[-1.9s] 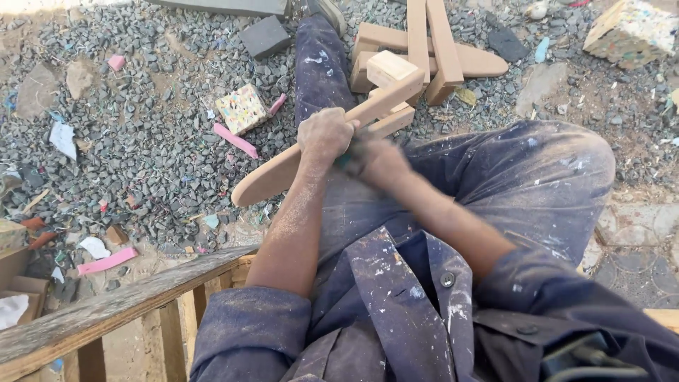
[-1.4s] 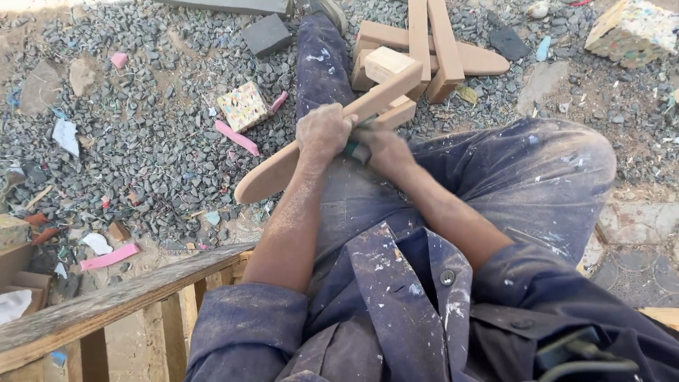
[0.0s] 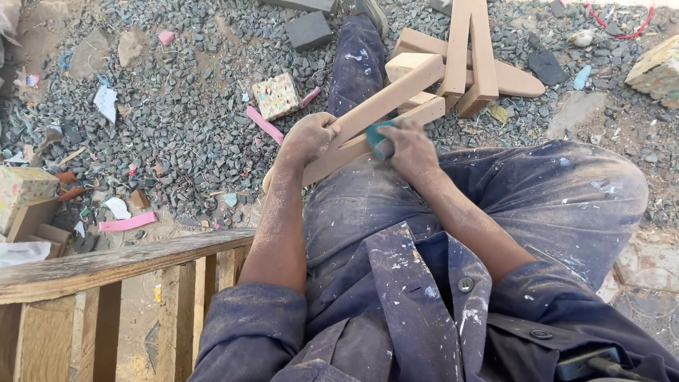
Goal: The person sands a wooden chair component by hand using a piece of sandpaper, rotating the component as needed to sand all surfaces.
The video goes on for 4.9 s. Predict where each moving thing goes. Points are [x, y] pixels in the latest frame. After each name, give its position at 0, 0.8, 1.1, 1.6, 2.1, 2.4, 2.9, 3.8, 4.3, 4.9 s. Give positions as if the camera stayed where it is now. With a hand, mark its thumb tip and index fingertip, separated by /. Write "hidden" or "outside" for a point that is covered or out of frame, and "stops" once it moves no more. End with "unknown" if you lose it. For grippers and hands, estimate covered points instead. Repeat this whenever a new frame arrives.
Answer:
V-shaped wooden chair component: [352, 125] [361, 130] [361, 127] [363, 127] [363, 128] [362, 126] [360, 126] [348, 139] [355, 144] [357, 143]
teal-backed sandpaper piece: [379, 139] [396, 142] [394, 141] [392, 143] [394, 143] [404, 140] [374, 150] [439, 149] [441, 141] [394, 161]
left hand: [338, 126]/[338, 127] [359, 135]/[351, 135] [356, 132]/[350, 132] [363, 119]/[351, 134] [360, 116]/[357, 135] [355, 116]/[354, 132] [359, 130]/[347, 130] [373, 133]/[353, 129] [381, 135]/[377, 137] [400, 129]/[384, 131]
right hand: [395, 151]/[378, 132] [405, 147]/[395, 128] [400, 141]/[390, 127] [402, 145]/[393, 132] [407, 145]/[392, 131] [412, 143]/[398, 123] [397, 162]/[370, 134] [462, 156]/[440, 142] [446, 158]/[440, 133] [389, 176]/[384, 147]

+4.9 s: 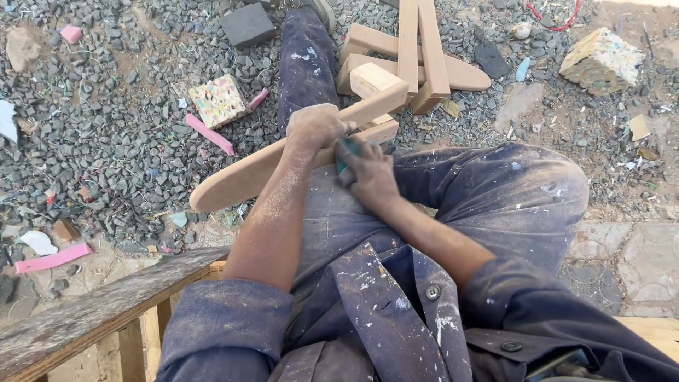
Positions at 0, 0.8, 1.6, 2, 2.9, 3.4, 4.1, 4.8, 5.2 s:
teal-backed sandpaper piece: [346, 159] [340, 162] [394, 137] [386, 143] [399, 130] [399, 134] [394, 149] [404, 151] [398, 154]
right hand: [342, 175]/[334, 145] [340, 180]/[327, 153] [409, 145]/[386, 128] [397, 147]/[379, 130] [398, 148]/[399, 130] [384, 131]/[397, 140] [384, 138]/[393, 139] [396, 133]/[403, 131] [387, 135]/[394, 141]

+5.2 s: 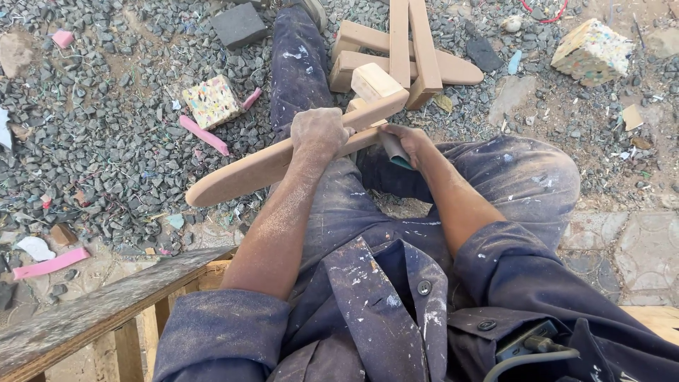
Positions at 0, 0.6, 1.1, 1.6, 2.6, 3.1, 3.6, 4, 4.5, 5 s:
teal-backed sandpaper piece: [395, 149] [386, 167] [396, 127] [379, 134] [384, 127] [379, 127] [397, 145] [391, 145] [384, 150] [391, 148]
right hand: [384, 130]/[391, 136] [365, 150]/[379, 149] [389, 137]/[394, 121] [377, 135]/[374, 135] [381, 125]/[382, 122] [376, 128]/[382, 116] [380, 130]/[394, 130] [379, 129]/[390, 133] [371, 130]/[382, 135] [382, 130]/[392, 136]

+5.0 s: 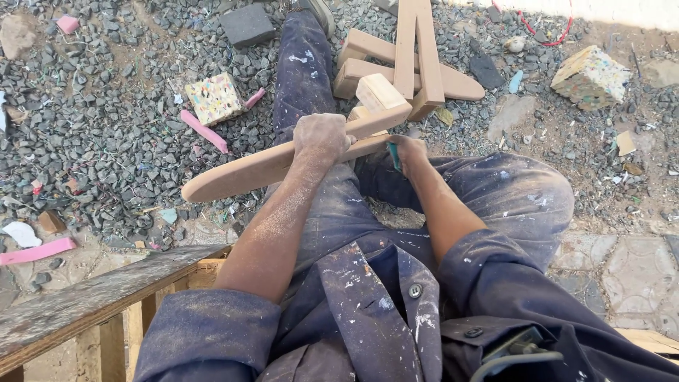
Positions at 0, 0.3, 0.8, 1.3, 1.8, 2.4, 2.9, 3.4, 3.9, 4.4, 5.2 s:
V-shaped wooden chair component: [300, 150] [302, 148] [301, 149] [303, 146] [302, 146] [328, 144] [327, 142] [324, 140] [316, 137] [312, 141] [303, 134]
teal-backed sandpaper piece: [394, 155] [394, 154] [393, 156] [376, 162] [365, 163] [395, 151] [389, 151] [387, 152] [389, 144] [396, 150] [391, 146]
left hand: [337, 137]/[337, 136] [336, 135]/[336, 133] [338, 135]/[337, 134] [340, 135]/[337, 133] [339, 133]/[336, 131] [362, 126]/[348, 131] [365, 132]/[348, 135] [361, 131]/[347, 133] [356, 128]/[340, 131] [354, 133]/[338, 134] [345, 122]/[330, 123]
right hand: [386, 137]/[395, 143] [387, 135]/[396, 145] [384, 131]/[394, 140] [368, 138]/[378, 142] [362, 143]/[383, 131] [395, 127]/[413, 138] [394, 129]/[413, 146] [396, 130]/[414, 152] [387, 123]/[411, 135] [394, 134]/[423, 137] [387, 133]/[406, 122]

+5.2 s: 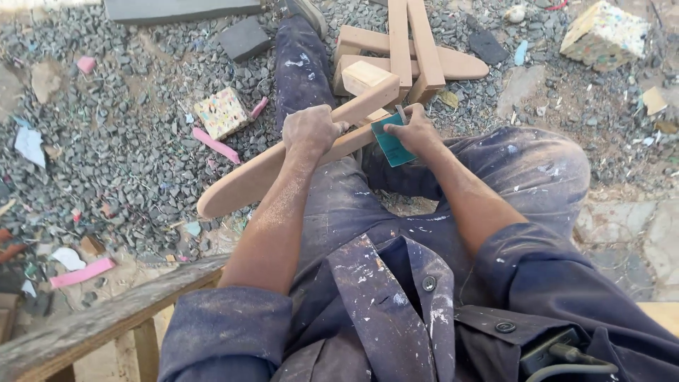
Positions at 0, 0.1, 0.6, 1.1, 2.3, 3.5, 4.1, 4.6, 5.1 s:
teal-backed sandpaper piece: [393, 140] [387, 138] [374, 129] [372, 133] [361, 130] [360, 143] [375, 125] [359, 140] [382, 130]
right hand: [387, 127]/[405, 113] [378, 129]/[397, 117] [386, 115]/[395, 99] [389, 121]/[393, 101] [376, 137]/[366, 137] [369, 143]/[357, 145] [384, 138]/[378, 133] [364, 147]/[361, 148] [388, 127]/[385, 99]

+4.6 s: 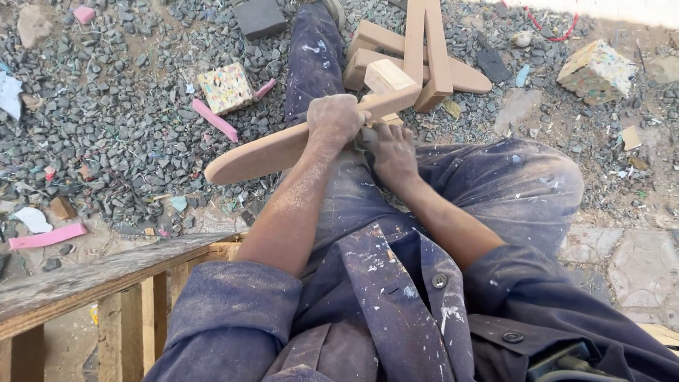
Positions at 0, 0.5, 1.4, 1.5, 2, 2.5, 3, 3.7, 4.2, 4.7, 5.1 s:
teal-backed sandpaper piece: [368, 139] [392, 134] [385, 141] [384, 143] [384, 142] [385, 145] [387, 151] [392, 157] [368, 169] [376, 161] [384, 159]
right hand: [373, 147]/[368, 147] [399, 132]/[401, 104] [383, 128]/[405, 117] [383, 128]/[414, 122] [389, 128]/[416, 123] [388, 122]/[411, 126] [385, 126]/[393, 131] [383, 138]/[396, 141] [363, 141]/[370, 144] [365, 139]/[377, 140] [376, 136]/[386, 140]

